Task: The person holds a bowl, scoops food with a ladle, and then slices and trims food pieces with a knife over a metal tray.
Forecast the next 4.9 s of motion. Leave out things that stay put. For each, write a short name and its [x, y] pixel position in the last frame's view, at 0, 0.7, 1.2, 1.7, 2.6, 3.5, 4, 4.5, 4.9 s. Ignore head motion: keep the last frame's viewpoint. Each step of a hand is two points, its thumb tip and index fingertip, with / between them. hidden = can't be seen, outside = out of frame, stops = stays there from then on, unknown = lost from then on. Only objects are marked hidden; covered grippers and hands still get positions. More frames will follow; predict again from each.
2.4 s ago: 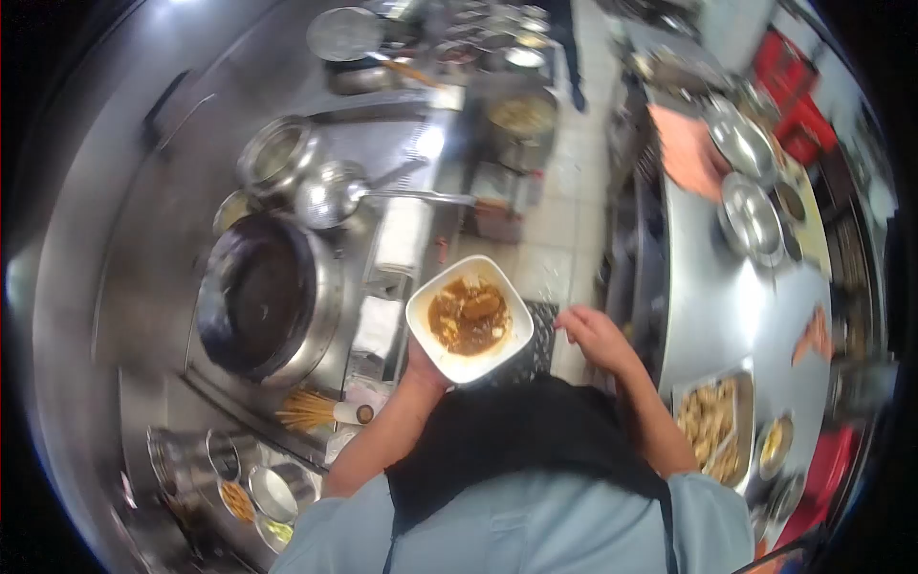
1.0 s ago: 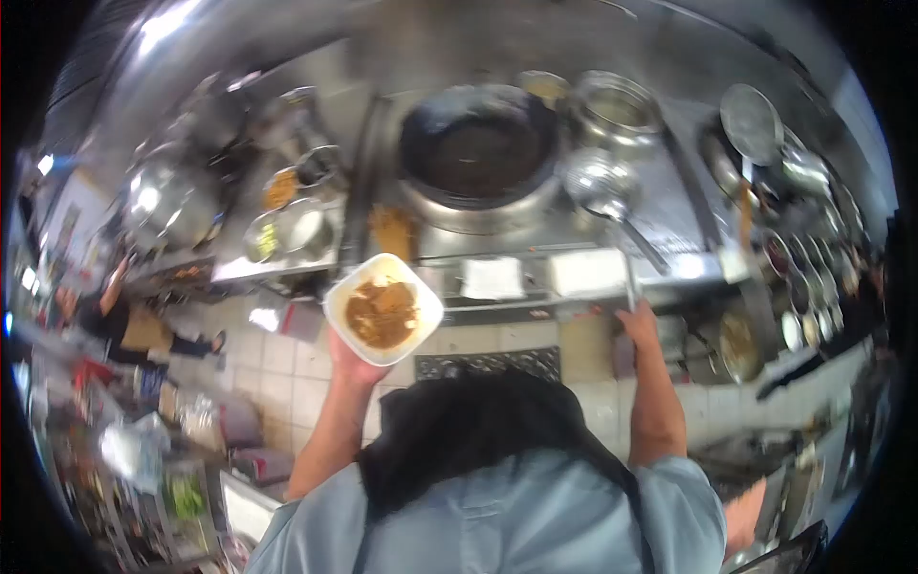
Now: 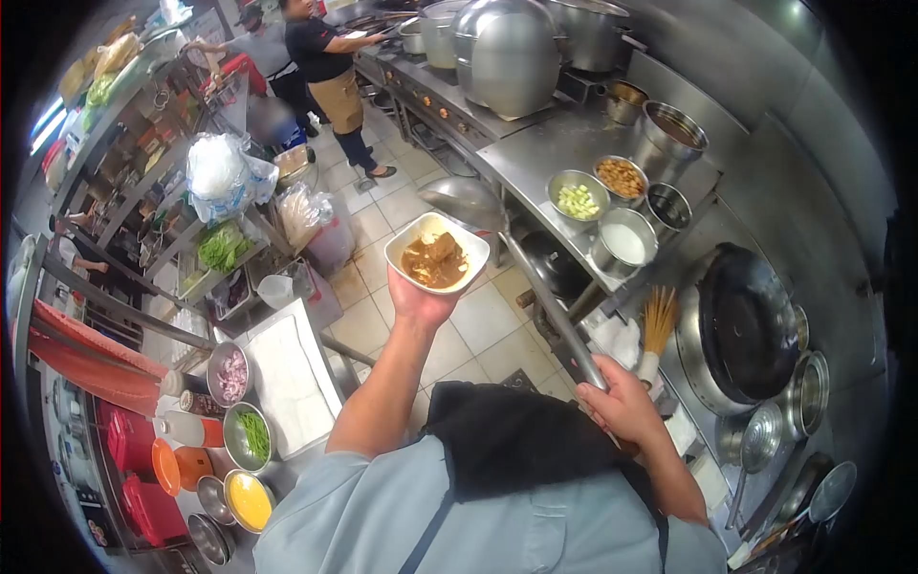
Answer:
white square bowl: [436, 255] [352, 218] [351, 159] [334, 104] [344, 47] [341, 54] stops
long steel ladle with wooden grip: [528, 273] [382, 177] [386, 85] [345, 49] outside [358, 18] [359, 14] stops
brown sauced chunk of meat: [445, 247] [344, 190] [347, 116] [327, 71] [355, 2] [356, 23] stops
left hand: [399, 245]/[439, 224] [322, 203]/[347, 183] [329, 150]/[346, 138] [319, 101]/[333, 92] [329, 49]/[342, 43] [327, 56]/[338, 51] unknown
right hand: [581, 391]/[578, 368] [458, 251]/[454, 258] [437, 137]/[428, 149] [385, 90]/[374, 97] [377, 16]/[370, 18] [365, 40]/[368, 42] [367, 39]/[370, 40] stops

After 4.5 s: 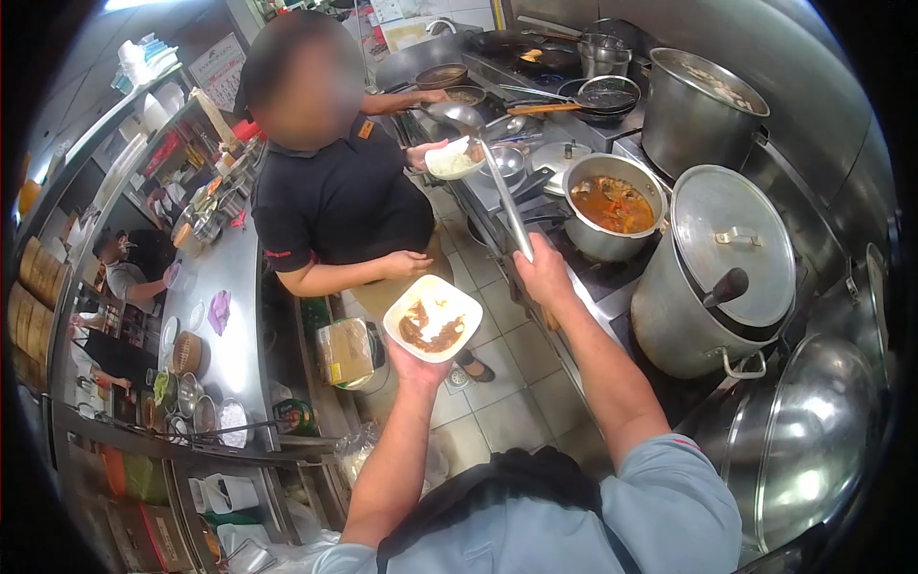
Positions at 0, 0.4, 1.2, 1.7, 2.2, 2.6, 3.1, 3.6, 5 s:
white square bowl: [432, 319] [432, 320] [431, 333] [360, 386] [261, 355] [232, 358] [222, 354] [222, 354] hidden
long steel ladle with wooden grip: [505, 195] [510, 186] [538, 316] [447, 401] [408, 379] [474, 385] [543, 429] [639, 548] hidden
left hand: [396, 314]/[422, 294] [394, 318]/[420, 298] [373, 333]/[421, 310] [346, 383]/[362, 367] [259, 366]/[264, 361] [235, 358]/[241, 354] [280, 352]/[298, 352] [436, 454]/[442, 460] outside
right hand: [518, 253]/[525, 245] [519, 251]/[519, 245] [574, 421]/[565, 408] [537, 457]/[528, 447] [488, 436]/[482, 428] [521, 455]/[519, 447] [555, 510]/[554, 498] outside unknown

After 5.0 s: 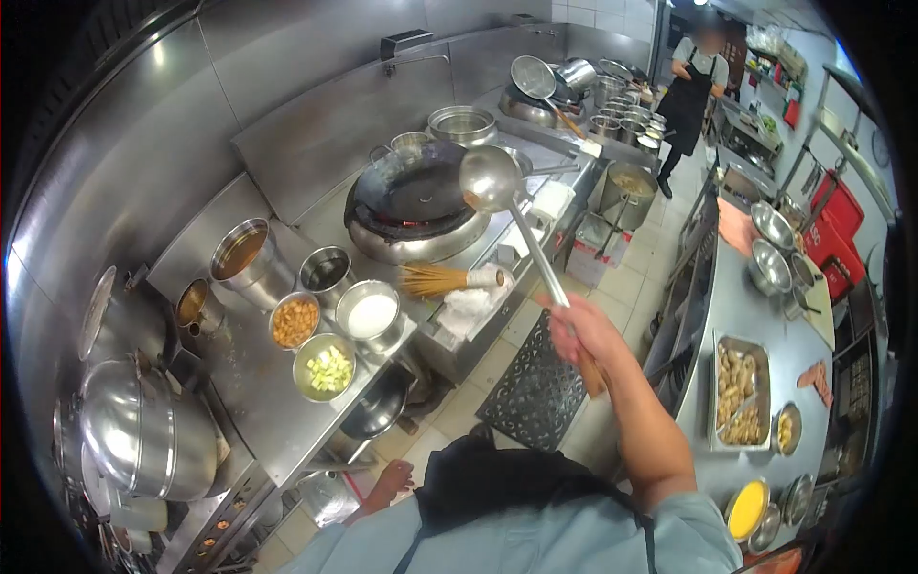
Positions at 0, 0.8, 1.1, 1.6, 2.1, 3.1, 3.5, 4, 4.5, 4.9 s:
long steel ladle with wooden grip: [531, 244] [474, 173] [484, 150] [502, 150] [523, 151] hidden hidden hidden hidden hidden
left hand: [415, 471]/[414, 471] [458, 419]/[457, 425] [504, 441]/[496, 444] [511, 386]/[500, 389] [546, 353]/[532, 367] [724, 348]/[728, 354] [736, 369]/[739, 375] [728, 390]/[731, 402] [743, 375]/[748, 383] [735, 390]/[740, 396]
right hand: [553, 311]/[543, 306] [491, 195]/[494, 198] [520, 184]/[514, 173] [529, 174]/[518, 165] [551, 267]/[527, 283] [726, 381]/[728, 391] [729, 428]/[727, 430] [725, 422]/[725, 431] [728, 410]/[733, 414] [732, 405]/[738, 415]

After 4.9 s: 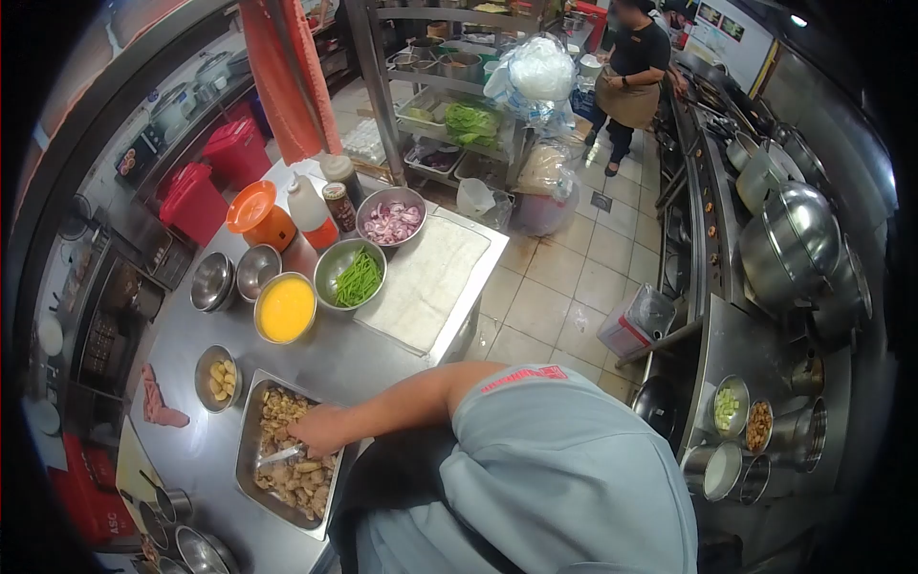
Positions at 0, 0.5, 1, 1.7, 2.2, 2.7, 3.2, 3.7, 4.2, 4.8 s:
small steel knife: [294, 451] [300, 450] [296, 450] [302, 447] [302, 447] [302, 447] [302, 447] [301, 448] [286, 429] [306, 409]
elongated yellowish piece of ginger: [307, 465] [307, 465] [307, 465] [307, 465] [307, 465] [307, 465] [307, 465] [307, 465] [307, 465] [273, 463]
left hand: [305, 468]/[296, 458] [310, 466]/[302, 457] [312, 464]/[305, 456] [318, 449]/[311, 441] [321, 431]/[315, 425] [321, 422]/[316, 416] [320, 431]/[316, 426] [404, 552]/[405, 552] [298, 532]/[298, 530] [267, 470]/[263, 460]
right hand: [315, 453]/[303, 437] [319, 444]/[311, 435] [318, 443]/[311, 435] [401, 414]/[406, 411] [490, 438]/[481, 425] unknown

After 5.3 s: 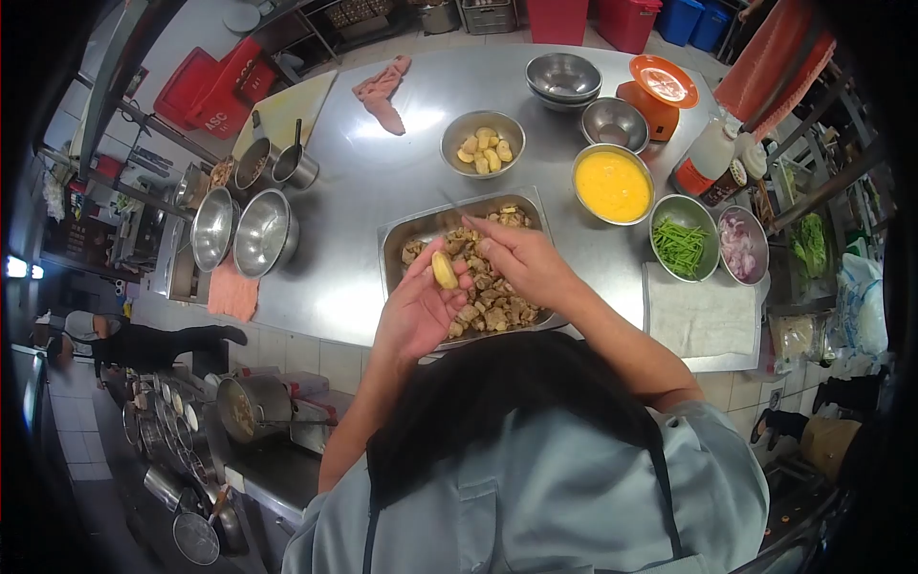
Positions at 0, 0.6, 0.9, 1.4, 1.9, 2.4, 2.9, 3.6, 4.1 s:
small steel knife: [468, 222] [457, 296] [459, 292] [459, 289] [458, 291] [468, 271] [462, 272] [468, 258] [457, 297]
elongated yellowish piece of ginger: [443, 270] [449, 272] [450, 270] [446, 275] [454, 287] [450, 294] [452, 291] [443, 279] [444, 274]
left hand: [430, 268]/[445, 244] [433, 275]/[444, 246] [435, 275]/[447, 247] [436, 284]/[446, 251] [444, 294]/[454, 273] [445, 302]/[455, 274] [448, 301]/[451, 280] [435, 285]/[443, 255] [437, 279]/[435, 252]
right hand: [487, 245]/[468, 222] [475, 306]/[475, 278] [476, 305]/[476, 280] [478, 304]/[465, 282] [479, 303]/[466, 272] [490, 293]/[475, 268] [480, 289]/[462, 266] [492, 281]/[471, 253] [469, 306]/[465, 282]

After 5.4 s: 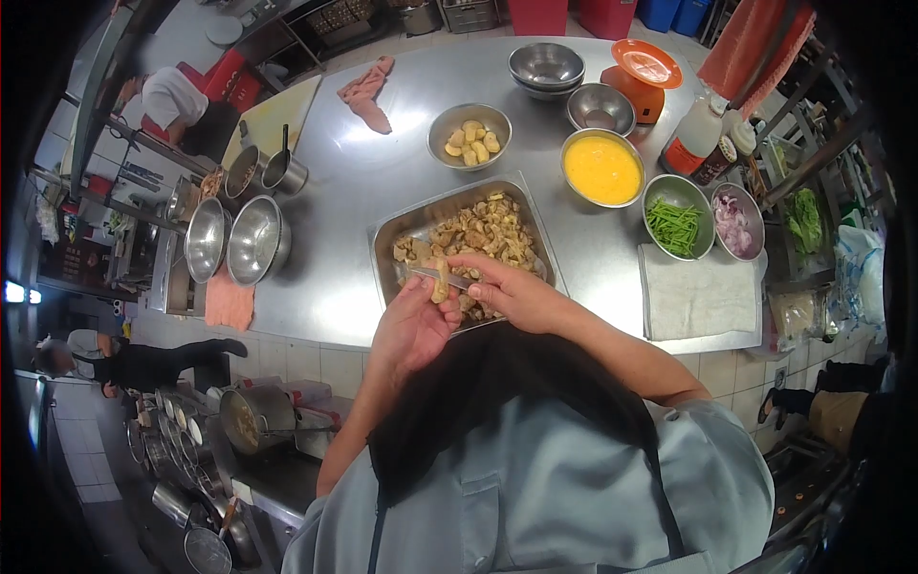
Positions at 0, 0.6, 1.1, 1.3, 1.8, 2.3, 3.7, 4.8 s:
small steel knife: [458, 280] [460, 263] [447, 287] [449, 287] [446, 285] [434, 287] stops
elongated yellowish piece of ginger: [440, 280] [435, 271] [438, 268] [439, 266] [437, 270] [424, 282] [433, 262] [428, 278]
left hand: [429, 279]/[440, 267] [423, 275]/[428, 250] [426, 270]/[428, 245] [428, 270]/[432, 244] [423, 273]/[436, 249] [414, 280]/[427, 265] [419, 262]/[433, 243] [418, 275]/[432, 262]
right hand: [474, 293]/[453, 265] [476, 280]/[463, 247] [457, 295]/[452, 268] [459, 296]/[451, 269] [456, 302]/[456, 263] [439, 302]/[440, 264] [434, 295]/[443, 265] [437, 305]/[437, 262]

